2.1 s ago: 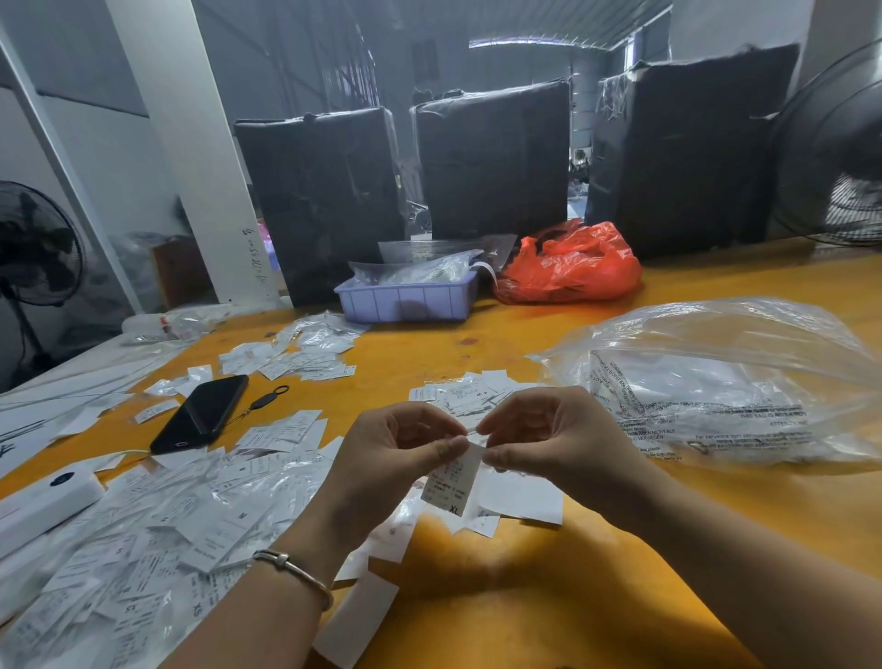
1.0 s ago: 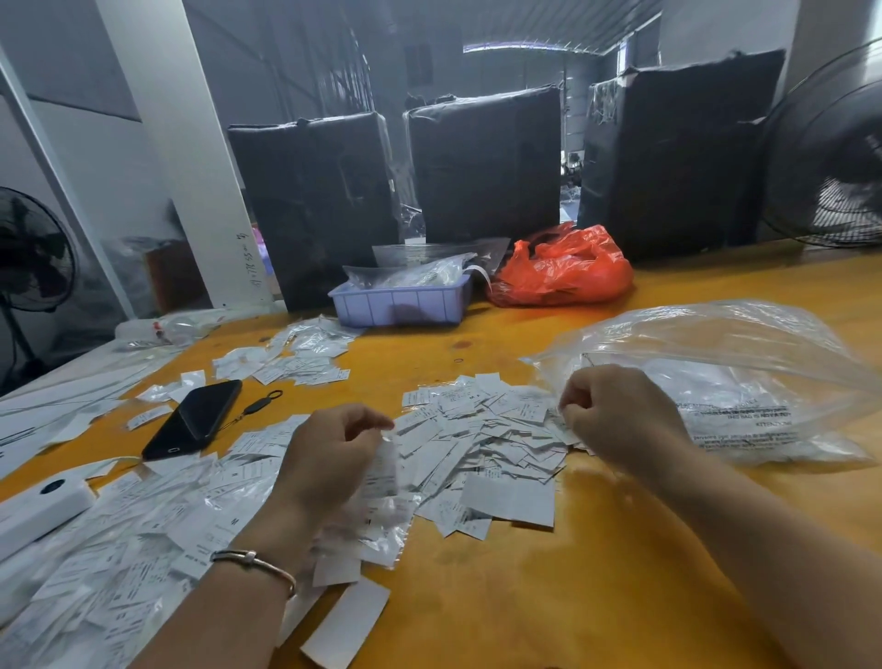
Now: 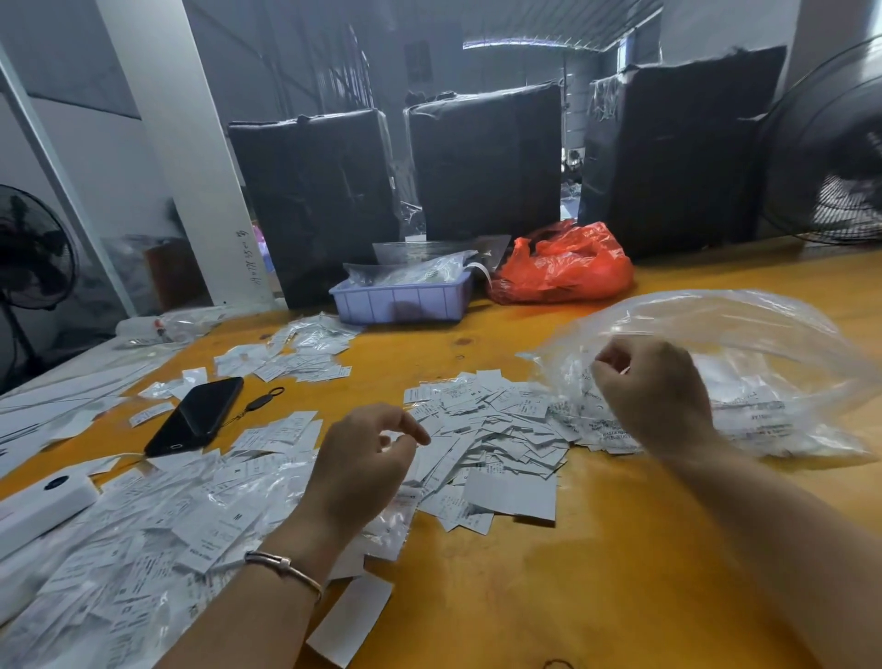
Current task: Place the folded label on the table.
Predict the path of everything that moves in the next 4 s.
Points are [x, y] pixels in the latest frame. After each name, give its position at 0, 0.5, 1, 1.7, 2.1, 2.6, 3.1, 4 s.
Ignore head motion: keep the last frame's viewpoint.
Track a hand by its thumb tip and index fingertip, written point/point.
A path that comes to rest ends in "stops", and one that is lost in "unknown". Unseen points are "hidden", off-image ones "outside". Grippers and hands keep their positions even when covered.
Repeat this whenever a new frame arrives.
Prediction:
white printed label: [511, 494] [511, 494] [511, 494] [502, 481] [500, 418] [505, 399] [496, 380] [492, 399]
small clear plastic sleeve: hidden [463, 434] [445, 450] [436, 427] [439, 431] [446, 421] [463, 427] [468, 435]
white printed label: hidden hidden hidden hidden [544, 456] [547, 501] stops
left hand: [407, 434]/[435, 439] [459, 451]/[462, 375] [437, 430]/[440, 437] [435, 446]/[430, 407] [434, 423]/[446, 431] [453, 439]/[445, 432] [470, 451]/[457, 438] [469, 454]/[459, 442]
right hand: [603, 359]/[600, 375] [486, 436]/[490, 445] [484, 475]/[509, 453] [485, 477]/[494, 462] [512, 416]/[511, 419] [506, 420]/[515, 389] [495, 398]/[499, 358] [501, 408]/[494, 379]

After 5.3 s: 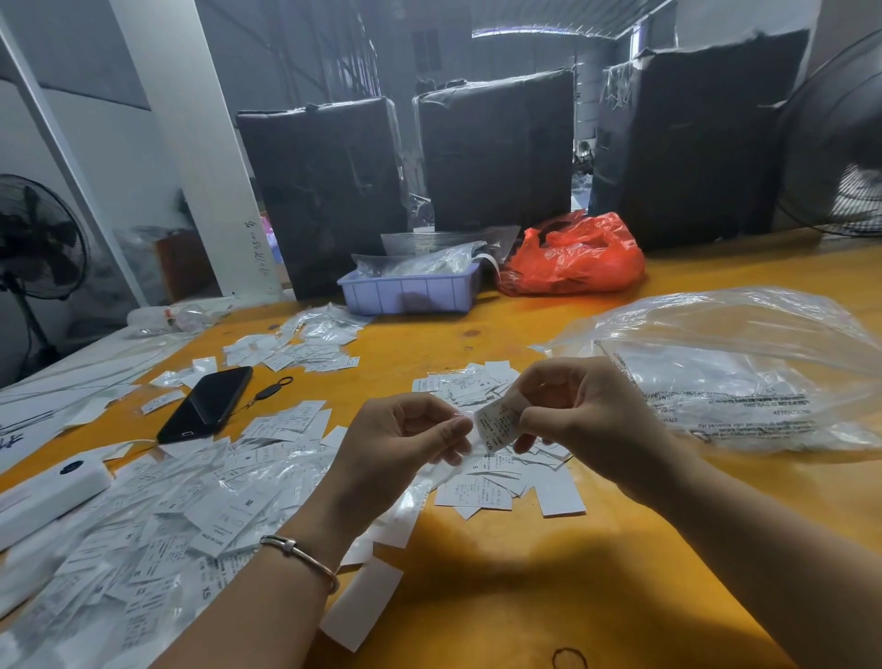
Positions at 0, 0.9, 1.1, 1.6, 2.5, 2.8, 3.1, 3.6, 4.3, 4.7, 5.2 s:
white printed label: [502, 419] [486, 428] [487, 429] [487, 434] [493, 434] [496, 434] [517, 377] [491, 374] [491, 381] [494, 401] [496, 427]
left hand: [468, 422]/[470, 425] [469, 422]/[475, 433] [487, 448]/[487, 445] [479, 440]/[487, 439] [478, 445]/[472, 430] [473, 434]/[471, 429] [465, 425]/[466, 419] [480, 440]/[470, 430] [483, 450]/[470, 435] [475, 438]/[470, 428] [483, 439]/[483, 434]
right hand: [518, 415]/[509, 414] [502, 415]/[503, 417] [501, 420]/[505, 410] [500, 418]/[507, 409] [498, 412]/[493, 425] [495, 412]/[501, 425] [534, 369]/[519, 361] [516, 370]/[516, 312] [519, 372]/[509, 343] [526, 383]/[509, 377] [522, 413]/[505, 408]

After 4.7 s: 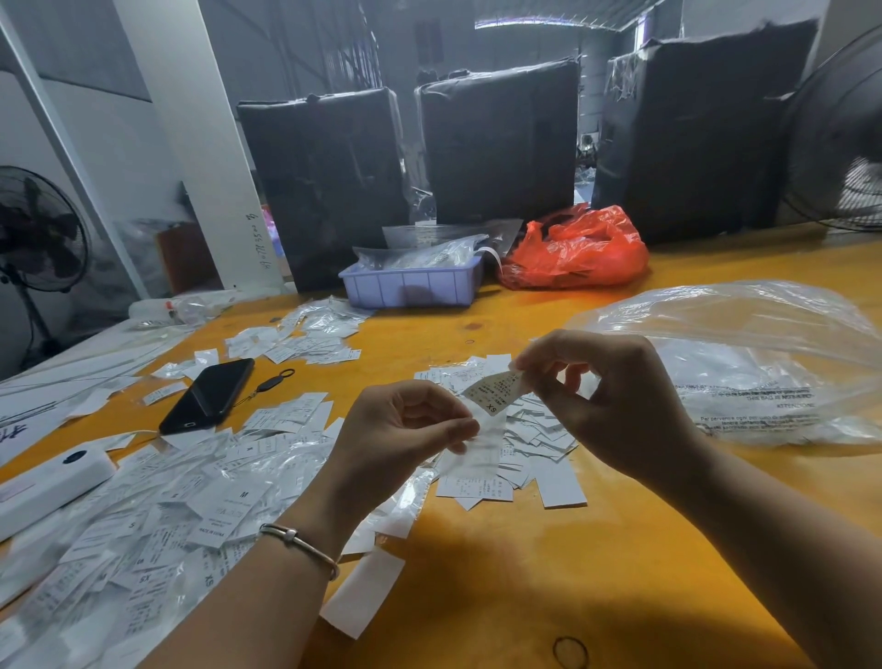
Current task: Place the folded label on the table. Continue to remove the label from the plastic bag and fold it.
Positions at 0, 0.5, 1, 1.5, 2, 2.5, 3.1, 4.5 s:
white printed label: [496, 392] [498, 418] [508, 389] [480, 448] [505, 422] [498, 373] [501, 384] [470, 470]
small clear plastic sleeve: [484, 435] [484, 438] [479, 424] [465, 434] [496, 451] [499, 443] [494, 438] [472, 465]
left hand: [477, 429]/[472, 420] [485, 430]/[485, 425] [460, 406]/[472, 388] [466, 405]/[475, 364] [479, 432]/[484, 432] [484, 431]/[484, 425] [474, 417]/[478, 416] [477, 435]/[473, 425]
right hand: [528, 374]/[511, 368] [524, 405]/[507, 399] [543, 375]/[527, 359] [471, 419]/[480, 435] [496, 413]/[501, 414] [516, 370]/[507, 322] [518, 374]/[505, 341] [500, 425]/[491, 425]

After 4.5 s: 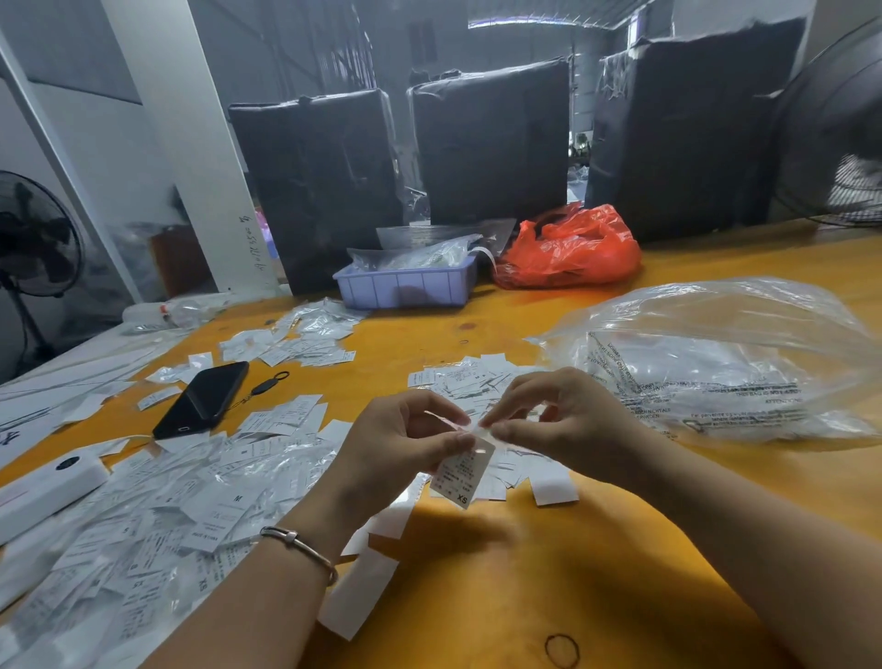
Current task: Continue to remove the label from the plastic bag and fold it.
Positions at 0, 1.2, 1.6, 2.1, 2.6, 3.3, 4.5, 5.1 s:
white printed label: [553, 483] [553, 483] [553, 483] [542, 470] [526, 393] [507, 363] [498, 373] [497, 409]
small clear plastic sleeve: hidden [555, 367] [480, 430] [459, 420] [460, 421] [462, 428] [471, 428] [473, 438]
left hand: [469, 435]/[466, 426] [413, 405]/[409, 385] [473, 441]/[475, 409] [451, 443]/[451, 396] [450, 431]/[450, 416] [463, 415]/[468, 415] [477, 430]/[476, 427] [475, 424]/[483, 427]
right hand: [493, 424]/[483, 425] [569, 361]/[563, 368] [493, 416]/[497, 418] [539, 479]/[552, 460] [535, 401]/[533, 399] [519, 366]/[521, 371] [507, 377]/[510, 371] [518, 402]/[517, 402]

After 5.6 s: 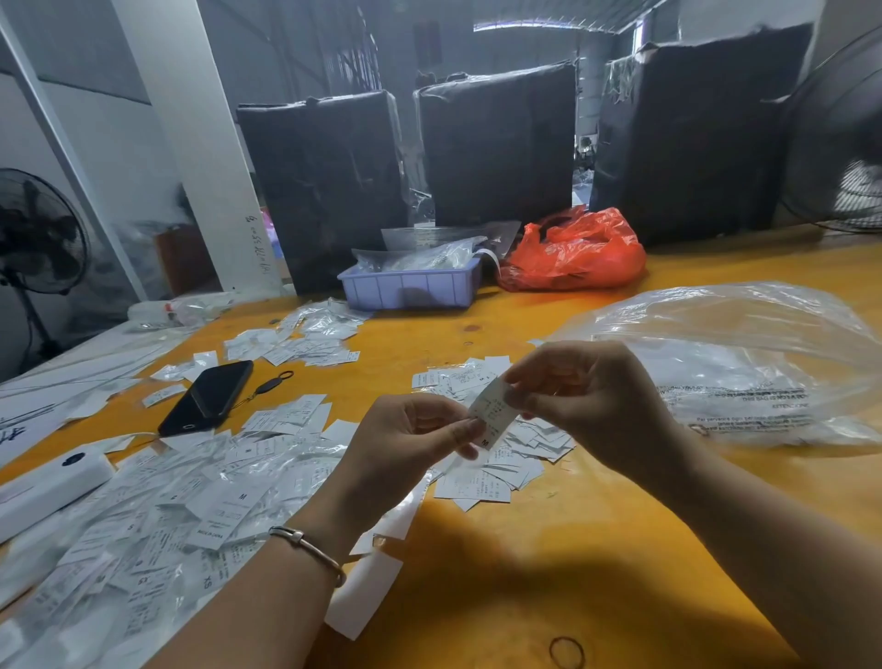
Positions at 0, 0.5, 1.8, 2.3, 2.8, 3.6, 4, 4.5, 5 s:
white printed label: [493, 411] [474, 451] hidden hidden hidden hidden hidden hidden hidden
small clear plastic sleeve: hidden hidden hidden hidden hidden [487, 420] [447, 419] [449, 414] [466, 410]
left hand: [482, 420]/[488, 429] [484, 429]/[487, 434] [368, 414]/[378, 434] [370, 427]/[393, 429] [400, 420]/[422, 427] [466, 438]/[473, 435] [440, 411]/[427, 420] [433, 414]/[436, 418] [462, 421]/[461, 415]
right hand: [507, 397]/[504, 383] [499, 423]/[477, 422] [640, 375]/[628, 357] [647, 376]/[637, 366] [658, 372]/[642, 372] [505, 410]/[501, 402] [479, 467]/[488, 449] [491, 432]/[498, 445] [525, 383]/[522, 366]

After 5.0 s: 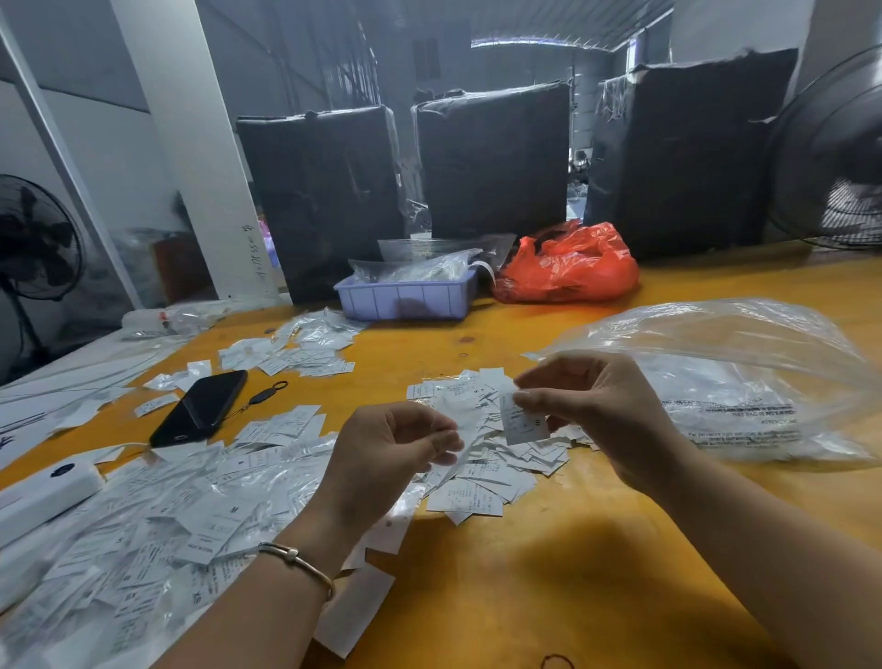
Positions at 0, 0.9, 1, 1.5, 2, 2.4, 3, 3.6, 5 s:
small clear plastic sleeve: [460, 423] [471, 437] [474, 439] [482, 451] [467, 451] [460, 478] hidden hidden hidden
white printed label: [522, 417] [508, 391] [509, 391] [494, 429] [468, 444] [458, 485] hidden hidden hidden
left hand: [455, 435]/[455, 428] [476, 442]/[469, 438] [479, 444]/[472, 442] [485, 451]/[484, 453] [474, 446]/[476, 445] [480, 446]/[479, 448] [341, 453]/[354, 464] [495, 508]/[486, 461] [421, 423]/[423, 415]
right hand: [518, 398]/[515, 381] [507, 382]/[510, 347] [506, 385]/[507, 351] [495, 423]/[481, 394] [489, 425]/[480, 409] [474, 440]/[472, 444] [649, 398]/[638, 387] [652, 382]/[632, 386] [615, 371]/[598, 383]

